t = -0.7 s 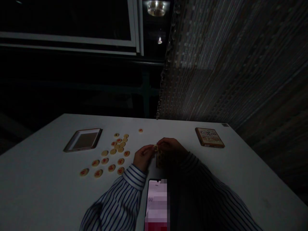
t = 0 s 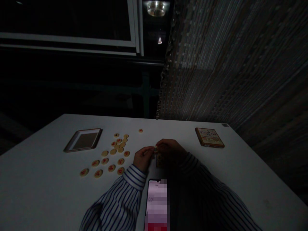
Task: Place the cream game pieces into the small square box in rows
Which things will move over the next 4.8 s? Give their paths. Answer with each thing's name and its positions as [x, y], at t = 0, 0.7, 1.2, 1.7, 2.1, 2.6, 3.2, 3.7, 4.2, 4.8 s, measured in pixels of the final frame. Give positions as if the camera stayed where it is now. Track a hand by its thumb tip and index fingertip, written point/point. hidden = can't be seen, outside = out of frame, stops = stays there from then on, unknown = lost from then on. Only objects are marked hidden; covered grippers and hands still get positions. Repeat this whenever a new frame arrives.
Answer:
cream round game piece with dark marking: [156, 150] [155, 148] [159, 143] [162, 145] [161, 146] hidden hidden hidden hidden [159, 146]
right hand: [158, 150]/[156, 147] [155, 152]/[154, 147] [161, 147]/[159, 141] [163, 146]/[162, 144] [162, 147]/[161, 146] [160, 146]/[162, 148] stops

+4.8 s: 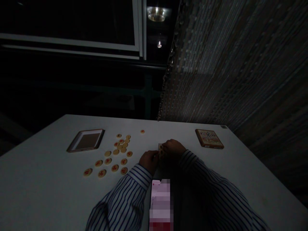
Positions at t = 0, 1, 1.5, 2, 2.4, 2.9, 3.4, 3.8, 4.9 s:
left hand: [158, 155]/[159, 153] [158, 168]/[159, 159] [157, 168]/[158, 159] [156, 168]/[157, 158] [156, 169]/[157, 159] [156, 169]/[156, 158] [149, 172]/[150, 164] [131, 167]/[132, 160] [117, 138]/[118, 136]

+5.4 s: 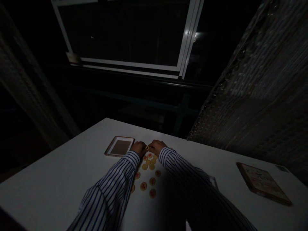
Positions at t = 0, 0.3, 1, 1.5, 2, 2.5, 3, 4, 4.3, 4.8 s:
cream round game piece with dark marking: [147, 148] [149, 146] [166, 151] [186, 164] [197, 174] [201, 178] stops
left hand: [147, 150]/[147, 148] [149, 148]/[149, 145] [168, 156]/[166, 149] [187, 166]/[184, 161] [200, 176]/[195, 170] [201, 178]/[199, 173] [199, 178]/[196, 174] [191, 181]/[192, 178] stops
right hand: [149, 150]/[148, 148] [151, 148]/[150, 145] [168, 154]/[165, 150] [188, 168]/[185, 162] [201, 179]/[196, 171] [204, 183]/[199, 173] [203, 185]/[199, 176] [205, 180]/[202, 175] [203, 180]/[201, 176] [202, 179]/[201, 177]

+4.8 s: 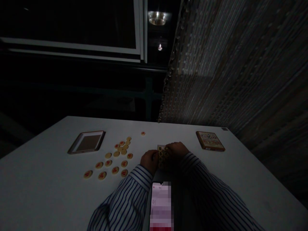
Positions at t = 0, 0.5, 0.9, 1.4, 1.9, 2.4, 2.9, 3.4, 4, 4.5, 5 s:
left hand: [157, 153]/[159, 152] [158, 154]/[159, 153] [157, 154]/[159, 153] [157, 154]/[159, 153] [157, 154]/[159, 153] [157, 154]/[159, 153] [157, 153]/[158, 152] [137, 150]/[137, 147] [115, 147]/[116, 145] stops
right hand: [167, 150]/[167, 149] [167, 150]/[169, 150] [167, 151]/[168, 151] [167, 151]/[167, 151] [167, 151]/[168, 151] [166, 152]/[166, 150] [167, 151]/[164, 147] [156, 146]/[156, 146] [134, 150]/[134, 147] [122, 155]/[125, 152] [121, 152]/[126, 153]

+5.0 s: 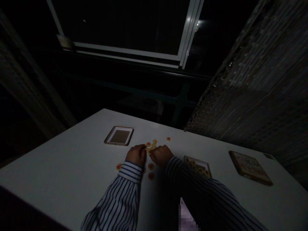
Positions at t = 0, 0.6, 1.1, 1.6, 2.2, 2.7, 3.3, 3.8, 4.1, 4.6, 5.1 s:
cream round game piece with red marking: [149, 153] [152, 150] [152, 150] [159, 149] hidden hidden hidden hidden [159, 152] stops
cream round game piece with dark marking: [143, 154] [143, 154] [143, 154] [143, 154] [145, 152] [147, 151] [148, 150] [149, 151] [161, 149] [166, 151] hidden
left hand: [144, 150]/[146, 146] [151, 150]/[151, 148] [149, 149]/[150, 148] [137, 150]/[137, 147] [146, 155]/[144, 156] [148, 151]/[147, 149] [149, 149]/[150, 148] [147, 151]/[148, 151] [145, 153]/[144, 150] [142, 154]/[143, 150] [147, 153]/[148, 147]
right hand: [151, 154]/[153, 155] [154, 148]/[151, 148] [152, 152]/[151, 148] [159, 150]/[160, 150] [160, 152]/[161, 150] [160, 151]/[158, 146] [151, 156]/[149, 148] [151, 156]/[150, 151] [161, 151]/[160, 147] [166, 152]/[166, 151] [164, 151]/[164, 146]

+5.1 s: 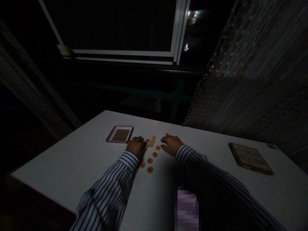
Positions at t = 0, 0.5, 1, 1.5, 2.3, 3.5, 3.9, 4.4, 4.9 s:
cream round game piece with dark marking: [146, 144] [147, 142] [147, 140] [146, 143] [153, 147] [186, 163] [193, 160] [197, 156] [204, 154]
left hand: [146, 149]/[147, 144] [148, 149]/[148, 144] [146, 142]/[147, 140] [143, 142]/[145, 144] [152, 147]/[154, 147] [187, 161]/[187, 161] [192, 158]/[193, 157] [193, 155]/[192, 154] [186, 161]/[184, 158]
right hand: [162, 146]/[162, 141] [162, 145]/[161, 141] [156, 144]/[153, 140] [146, 147]/[144, 141] [154, 151]/[152, 144] [186, 166]/[183, 160] [194, 164]/[190, 156] [198, 160]/[195, 153] [204, 158]/[202, 151]

